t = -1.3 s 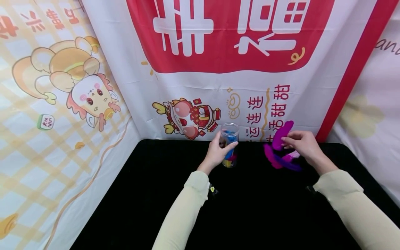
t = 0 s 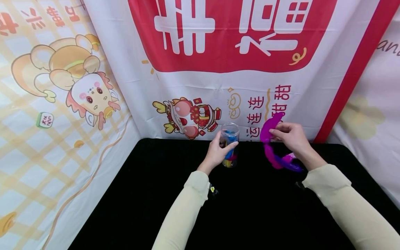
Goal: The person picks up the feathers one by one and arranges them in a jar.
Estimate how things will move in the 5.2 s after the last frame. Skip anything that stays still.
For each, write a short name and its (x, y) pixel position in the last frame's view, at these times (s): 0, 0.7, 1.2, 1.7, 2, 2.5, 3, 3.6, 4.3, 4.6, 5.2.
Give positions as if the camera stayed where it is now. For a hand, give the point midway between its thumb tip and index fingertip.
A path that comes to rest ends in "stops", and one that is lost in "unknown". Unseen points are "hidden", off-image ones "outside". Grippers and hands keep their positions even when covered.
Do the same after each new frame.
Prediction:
magenta feather: (269, 126) (264, 124) (261, 121) (258, 120) (256, 118) (250, 116) (245, 116) (240, 115) (234, 120) (230, 125) (228, 128)
right hand: (267, 131) (262, 128) (259, 127) (256, 125) (254, 123) (250, 121) (244, 121) (239, 119) (232, 124) (229, 127) (229, 127)

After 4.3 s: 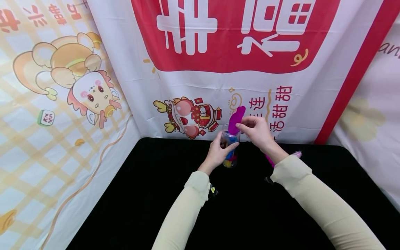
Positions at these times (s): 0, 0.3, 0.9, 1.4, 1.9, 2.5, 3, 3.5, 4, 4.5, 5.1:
magenta feather: (236, 120) (232, 126) (229, 128) (229, 131) (230, 152) stops
right hand: (233, 125) (230, 127) (230, 128) (229, 128) (233, 127) (243, 129) (251, 132) (262, 135) (271, 139) (279, 146) (290, 153)

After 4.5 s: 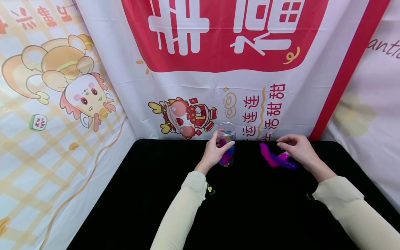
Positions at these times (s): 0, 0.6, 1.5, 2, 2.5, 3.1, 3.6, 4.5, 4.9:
light pink feather: (284, 155) (284, 155) (290, 152) (289, 152) (289, 152) (289, 152) (287, 149) (289, 145) (291, 143)
right hand: (274, 143) (284, 150) (293, 150) (297, 147) (296, 148) (289, 150) (285, 149) (289, 143) (292, 139)

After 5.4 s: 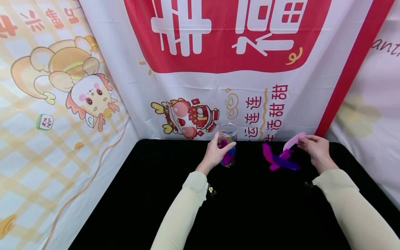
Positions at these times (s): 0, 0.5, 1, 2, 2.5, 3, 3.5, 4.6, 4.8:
light pink feather: (294, 141) (293, 139) (289, 137) (283, 134) (279, 132) (273, 131) (268, 130) (256, 123) (254, 122)
right hand: (295, 137) (295, 135) (291, 133) (286, 128) (281, 127) (275, 125) (270, 124) (258, 117) (256, 116)

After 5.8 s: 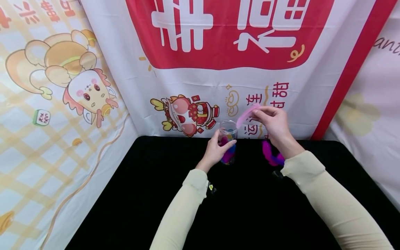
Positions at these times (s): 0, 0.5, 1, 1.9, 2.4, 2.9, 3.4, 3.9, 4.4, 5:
light pink feather: (246, 114) (240, 115) (236, 120) (230, 130) (229, 132) (228, 139) stops
right hand: (249, 109) (243, 109) (238, 115) (231, 123) (230, 123) (230, 124) (240, 125) (251, 128) (259, 129) (270, 136)

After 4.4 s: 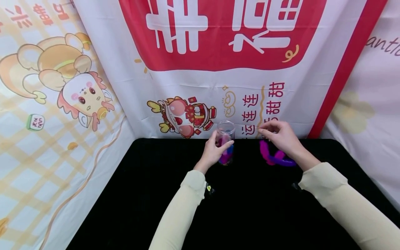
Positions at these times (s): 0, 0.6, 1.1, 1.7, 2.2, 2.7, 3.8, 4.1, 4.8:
right hand: (255, 129) (266, 135) (278, 150) (287, 159) (290, 163) (290, 160) (289, 162) (286, 162) (276, 156)

